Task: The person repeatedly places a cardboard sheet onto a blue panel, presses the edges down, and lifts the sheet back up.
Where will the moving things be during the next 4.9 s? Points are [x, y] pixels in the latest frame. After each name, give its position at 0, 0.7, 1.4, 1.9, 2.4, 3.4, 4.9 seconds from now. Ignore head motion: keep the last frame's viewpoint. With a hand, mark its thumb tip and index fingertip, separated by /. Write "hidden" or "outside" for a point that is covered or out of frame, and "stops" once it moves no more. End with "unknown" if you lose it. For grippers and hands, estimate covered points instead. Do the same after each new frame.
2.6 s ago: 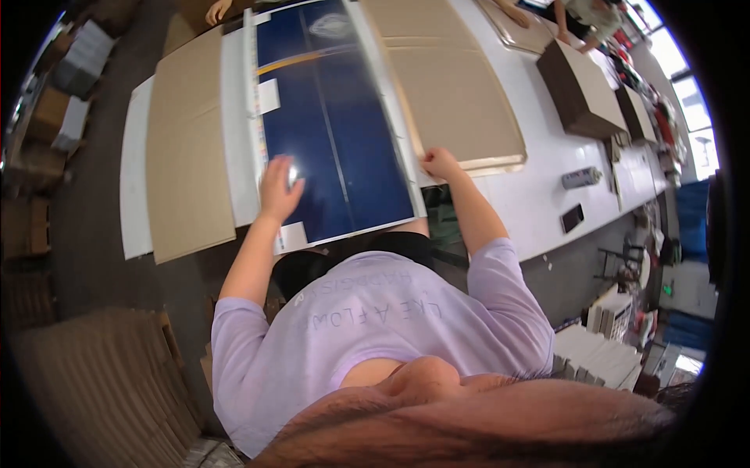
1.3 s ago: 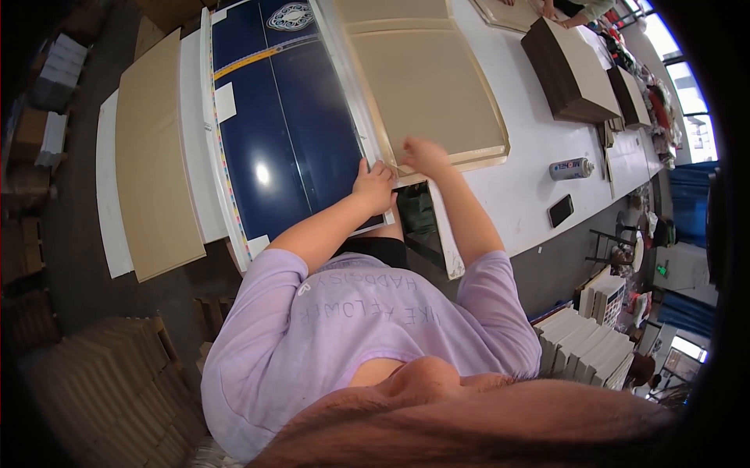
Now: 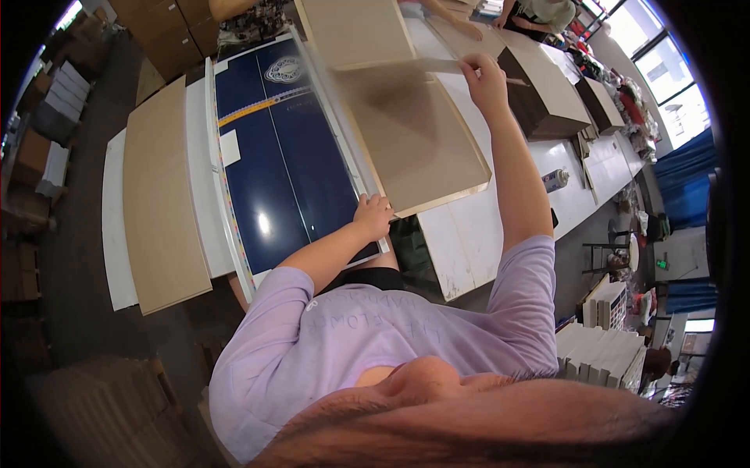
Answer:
creased brown cardboard sheet with taped edges: [377, 70] [300, 113] [273, 147] [270, 148] [269, 149] [269, 147] [268, 137]
left hand: [386, 227]/[390, 213] [265, 204]/[283, 191] [242, 253]/[236, 245] [248, 266]/[240, 257] [236, 257]/[234, 258] [290, 276]/[275, 253] [243, 237]/[232, 228]
right hand: [460, 64]/[464, 63] [340, 262]/[343, 242] [362, 206]/[362, 198] [361, 204]/[362, 194] [362, 205]/[365, 196] [369, 215]/[358, 194] [217, 152]/[225, 158]

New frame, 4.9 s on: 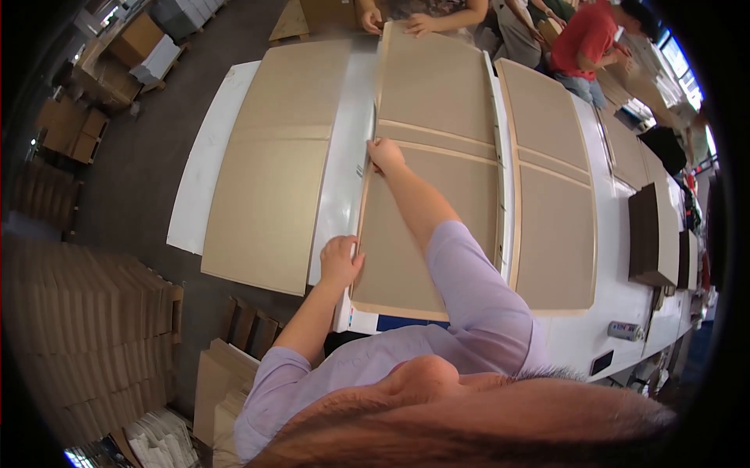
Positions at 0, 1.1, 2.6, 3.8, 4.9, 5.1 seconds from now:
creased brown cardboard sheet with taped edges: [434, 164] [429, 158] [447, 193] [449, 190] [434, 197] [440, 202]
left hand: [363, 255]/[355, 241] [369, 135]/[368, 132] [379, 330]/[383, 295] [367, 274]/[360, 249] [347, 286]/[340, 262] [334, 301]/[326, 277]
right hand: [370, 146]/[375, 157] [387, 142]/[390, 121] [403, 268]/[407, 238] [488, 296]/[503, 275] [441, 319]/[449, 297] [423, 335]/[426, 325]

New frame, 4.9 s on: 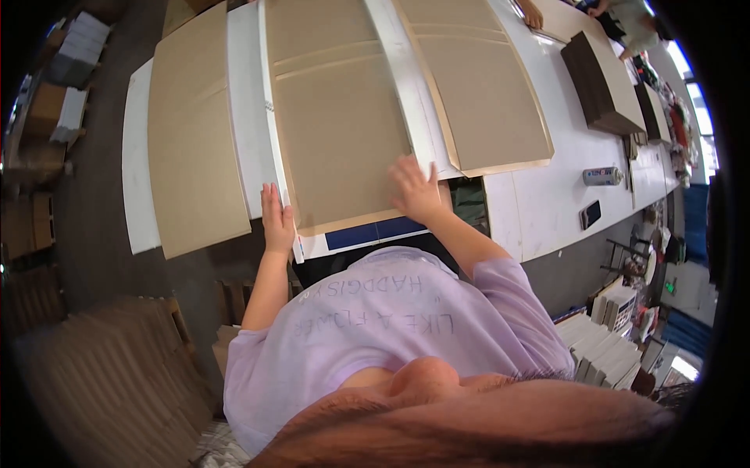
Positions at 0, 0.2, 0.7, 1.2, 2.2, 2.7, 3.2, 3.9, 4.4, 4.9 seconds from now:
creased brown cardboard sheet with taped edges: [334, 91] [340, 93] [343, 91] [345, 69] [328, 50] [325, 50] [321, 12] [315, 3] [316, 3] outside
left hand: [285, 206]/[271, 186] [276, 223]/[260, 203] [311, 246]/[308, 210] [254, 174]/[251, 166] [222, 147]/[210, 147] [226, 129]/[221, 128] [199, 48]/[195, 53] [219, 33]/[209, 32] [238, 20]/[220, 21] outside
right hand: [392, 205]/[390, 179] [380, 227]/[379, 216] [378, 215]/[376, 209] [473, 139]/[468, 116] [475, 104]/[480, 102] [481, 75]/[482, 75] [305, 24]/[285, 8] [272, 13]/[286, 3] outside outside

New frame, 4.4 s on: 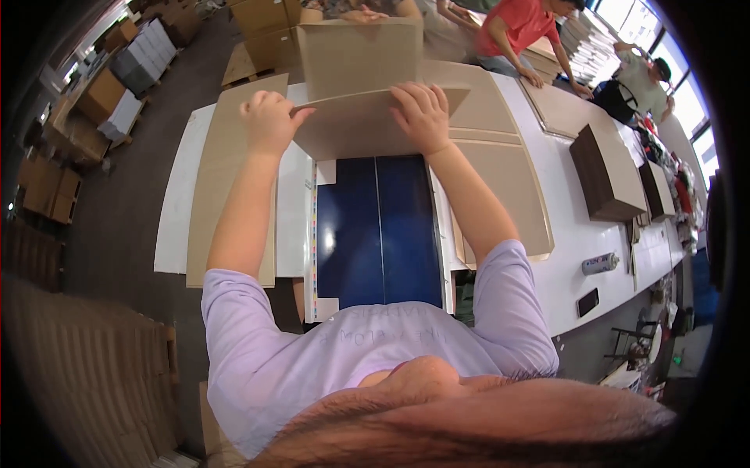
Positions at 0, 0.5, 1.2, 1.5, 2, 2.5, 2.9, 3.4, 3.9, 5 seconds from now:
creased brown cardboard sheet with taped edges: [363, 103] [373, 99] [371, 129] [369, 160] [370, 178] [363, 176] [376, 173] [381, 172] [369, 175] [385, 181]
left hand: [307, 108]/[293, 105] [371, 102]/[364, 97] [372, 157]/[369, 148] [312, 227]/[321, 214] [329, 285]/[313, 251] [367, 265]/[374, 251] [360, 267]/[370, 253] [360, 260]/[371, 248] [361, 260]/[371, 247] [358, 268]/[370, 256]
right hand: [396, 107]/[394, 90] [436, 98]/[434, 87] [384, 165]/[378, 141] [420, 227]/[418, 216] [447, 271]/[445, 243] [458, 283]/[467, 271] [441, 288]/[454, 278] [440, 280]/[443, 276] [440, 273]/[442, 272] [441, 282]/[444, 276]

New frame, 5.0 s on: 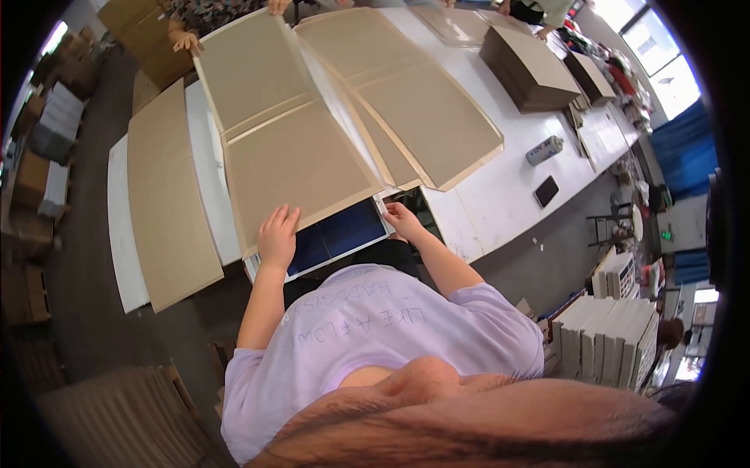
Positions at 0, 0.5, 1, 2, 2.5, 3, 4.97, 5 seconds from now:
creased brown cardboard sheet with taped edges: [279, 131] [273, 127] [129, 186] [163, 193] stops
creased brown cardboard sheet with taped edges: [401, 88] [401, 88] [401, 88] [404, 82] [398, 74] [377, 61] [276, 143] [276, 141]
left hand: [290, 225]/[296, 210] [281, 224]/[287, 208] [154, 290]/[156, 279] [400, 162]/[405, 168] [445, 139]/[440, 130] [435, 115]/[430, 108] [262, 251]/[260, 247] [264, 250]/[261, 246]
right hand: [383, 214]/[385, 208] [385, 214]/[386, 208] [408, 199]/[413, 192] [456, 165]/[457, 164] [464, 176]/[464, 174] [518, 159]/[489, 141] [377, 213]/[363, 196] [374, 211]/[364, 194]

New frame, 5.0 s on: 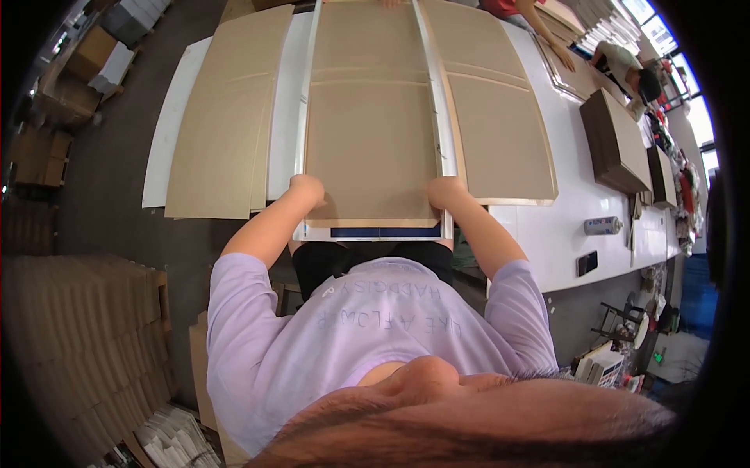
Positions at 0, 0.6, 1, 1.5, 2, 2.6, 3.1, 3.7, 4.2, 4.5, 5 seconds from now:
creased brown cardboard sheet with taped edges: [370, 103] [373, 97] [374, 97] [382, 103] [372, 96] [377, 103] [386, 91] [372, 103] [378, 77] [383, 64] [382, 57]
right hand: [437, 210]/[433, 190] [437, 175]/[448, 151] [436, 175]/[447, 153] [427, 171]/[439, 151] [408, 170]/[421, 151] [379, 221]/[377, 216] [434, 171]/[428, 163] [401, 222]/[402, 219] [489, 152]/[495, 132] [481, 136]/[483, 126] [484, 120]/[494, 117]

